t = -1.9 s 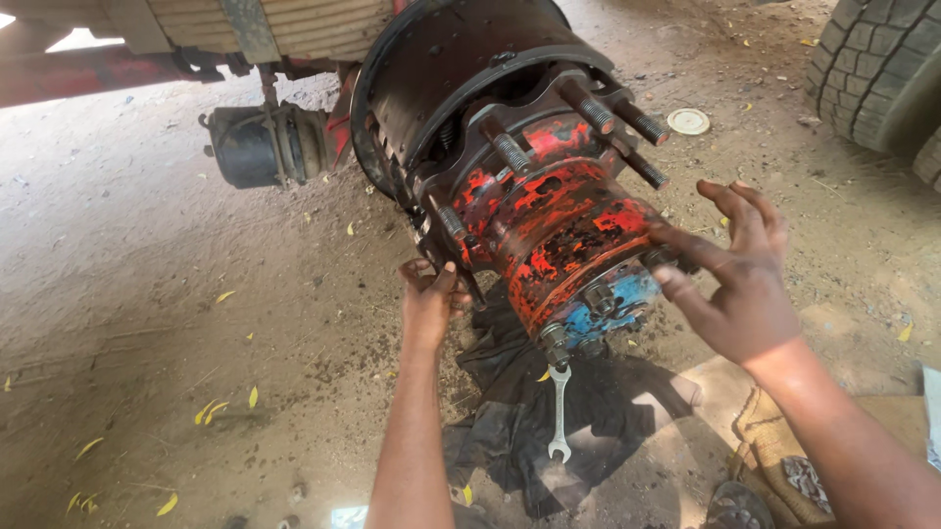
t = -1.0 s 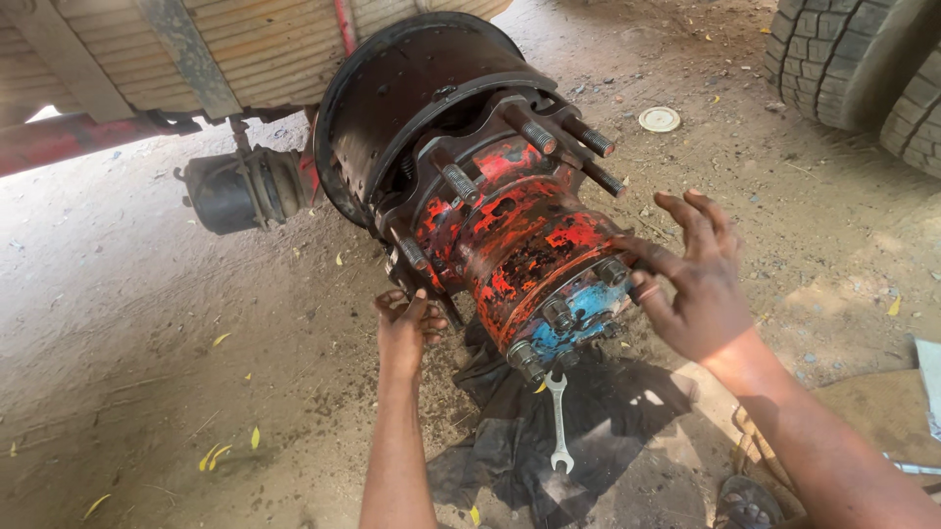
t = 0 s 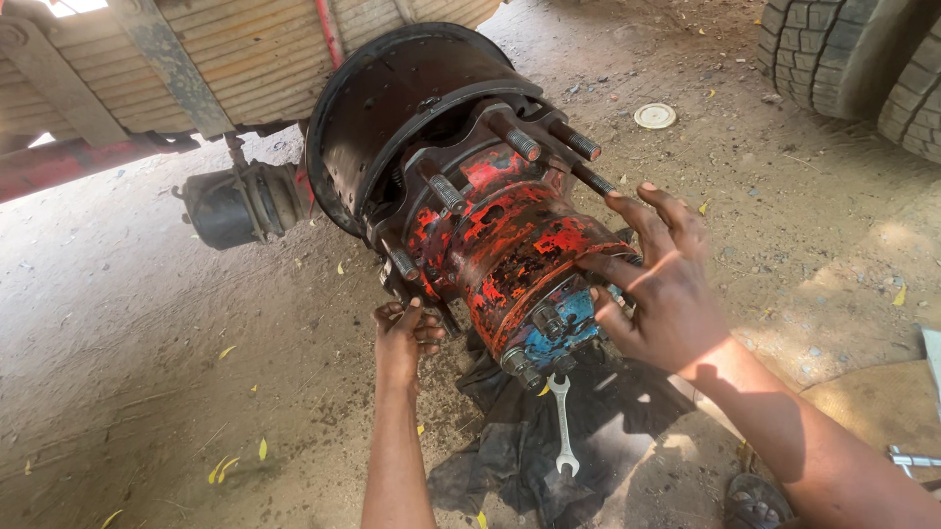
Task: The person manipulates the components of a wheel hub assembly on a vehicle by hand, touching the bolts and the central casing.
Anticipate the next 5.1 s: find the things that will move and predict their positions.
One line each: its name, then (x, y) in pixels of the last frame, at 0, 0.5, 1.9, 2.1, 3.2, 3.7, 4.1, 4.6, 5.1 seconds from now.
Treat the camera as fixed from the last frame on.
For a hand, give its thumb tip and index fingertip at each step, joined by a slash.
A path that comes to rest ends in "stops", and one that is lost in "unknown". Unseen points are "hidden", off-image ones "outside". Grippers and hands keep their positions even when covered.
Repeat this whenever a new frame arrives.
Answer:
left hand: (414, 299)/(405, 305) (415, 300)/(406, 305) (415, 299)/(407, 306) (415, 300)/(406, 307) (386, 308)/(385, 320) (383, 311)/(381, 320) stops
right hand: (603, 298)/(588, 273) (612, 297)/(585, 262) (618, 294)/(572, 267) (651, 275)/(610, 247) (636, 292)/(596, 259) (622, 298)/(591, 260) (623, 302)/(585, 258) (628, 305)/(585, 265) (630, 295)/(591, 262)

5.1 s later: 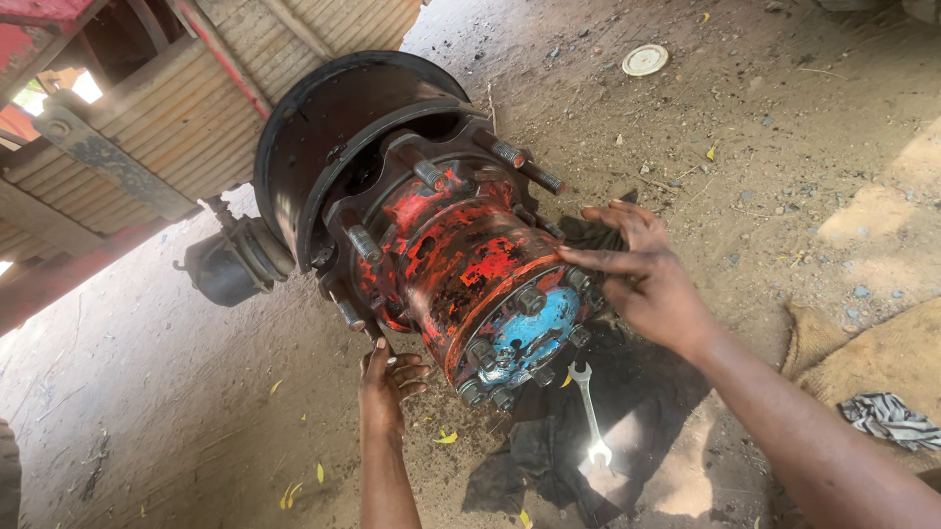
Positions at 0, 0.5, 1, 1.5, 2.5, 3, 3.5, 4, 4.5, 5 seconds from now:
red wheel hub with studs and blue end cap: (468, 266) (468, 266) (468, 266) (468, 266) (483, 261) (472, 271) (484, 255) (465, 262) (480, 244) (479, 245)
left hand: (380, 341)/(389, 350) (378, 341)/(387, 349) (372, 344)/(381, 352) (302, 344)/(254, 347) (362, 325)/(291, 293) (429, 316)/(361, 338) (447, 329)/(392, 329) (400, 325)/(364, 317) (418, 307)/(388, 301) (430, 301)/(402, 288)
right hand: (614, 283)/(563, 260) (619, 294)/(576, 249) (617, 294)/(577, 259) (614, 200)/(604, 167) (584, 114)/(554, 71) (407, 235)/(350, 143) (604, 274)/(599, 212) (577, 300)/(533, 242) (590, 270)/(523, 257) (554, 326)/(504, 308)

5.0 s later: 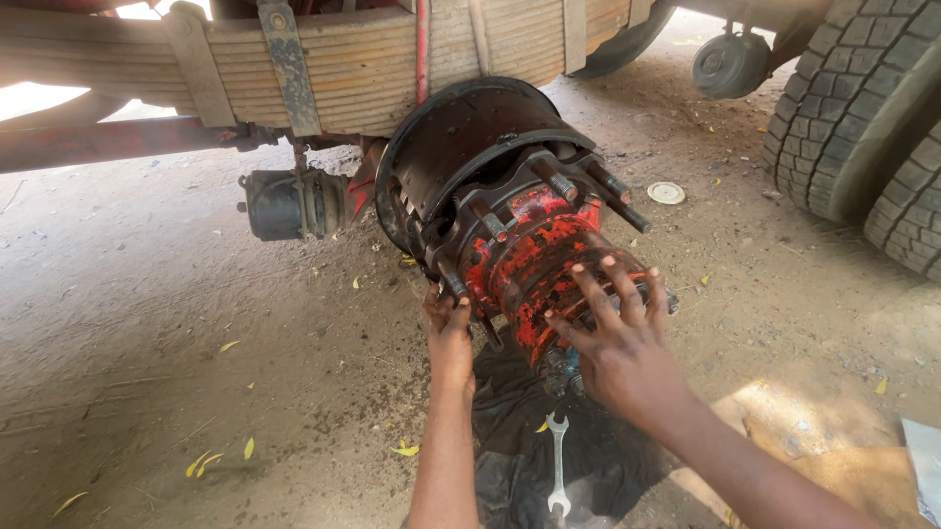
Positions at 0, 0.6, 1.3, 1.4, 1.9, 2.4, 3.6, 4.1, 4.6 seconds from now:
left hand: (467, 300)/(437, 282) (473, 302)/(449, 280) (458, 300)/(444, 284) (454, 300)/(441, 286) (423, 293)/(406, 292) (414, 299)/(390, 289) (427, 298)/(407, 290) stops
right hand: (591, 353)/(553, 322) (626, 320)/(578, 306) (666, 308)/(633, 279) (660, 307)/(613, 268) (661, 323)/(638, 280) (652, 338)/(639, 290) (581, 444)/(603, 379) (585, 415)/(614, 351) (573, 436)/(585, 373)

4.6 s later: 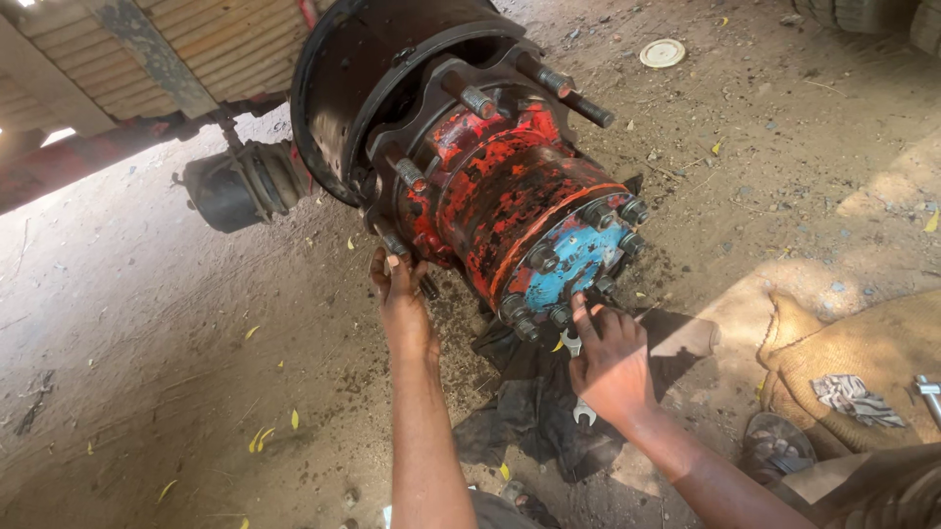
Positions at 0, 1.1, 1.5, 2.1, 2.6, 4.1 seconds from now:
right hand: (581, 357)/(580, 293) (572, 318)/(587, 249) (560, 335)/(570, 269) (609, 340)/(613, 276) (580, 314)/(591, 259) (555, 365)/(547, 299)

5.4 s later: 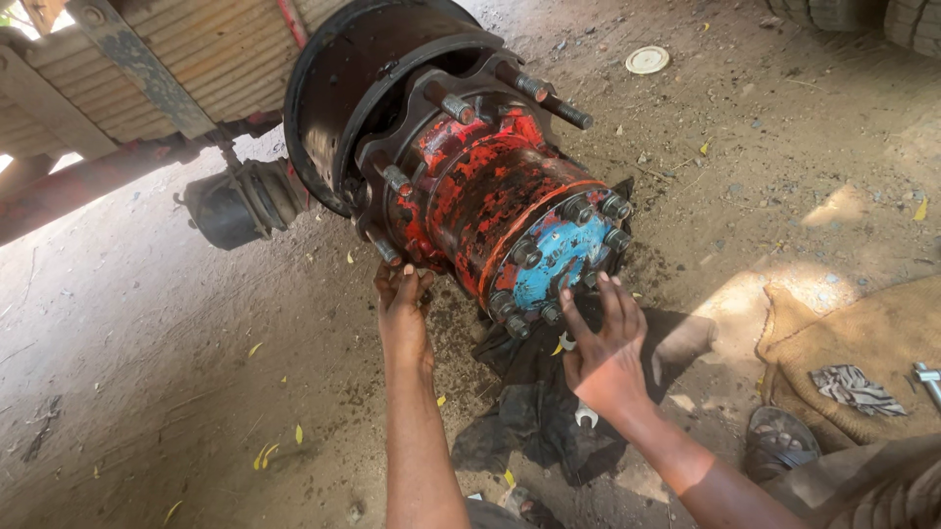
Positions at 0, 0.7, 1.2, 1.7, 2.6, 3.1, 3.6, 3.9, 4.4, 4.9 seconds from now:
left hand: (409, 264)/(393, 251) (413, 266)/(405, 254) (411, 266)/(407, 255) (414, 268)/(412, 261) (427, 270)/(410, 255) (428, 269)/(410, 251) (427, 266)/(413, 252) (422, 266)/(412, 253) (415, 264)/(409, 254) (407, 445)/(409, 448)
right hand: (576, 344)/(565, 286) (583, 329)/(584, 272) (582, 327)/(583, 271) (587, 328)/(590, 271) (587, 357)/(572, 296) (587, 351)/(576, 290) (591, 356)/(576, 289) (594, 335)/(584, 268) (592, 346)/(561, 292) (680, 363)/(643, 318)

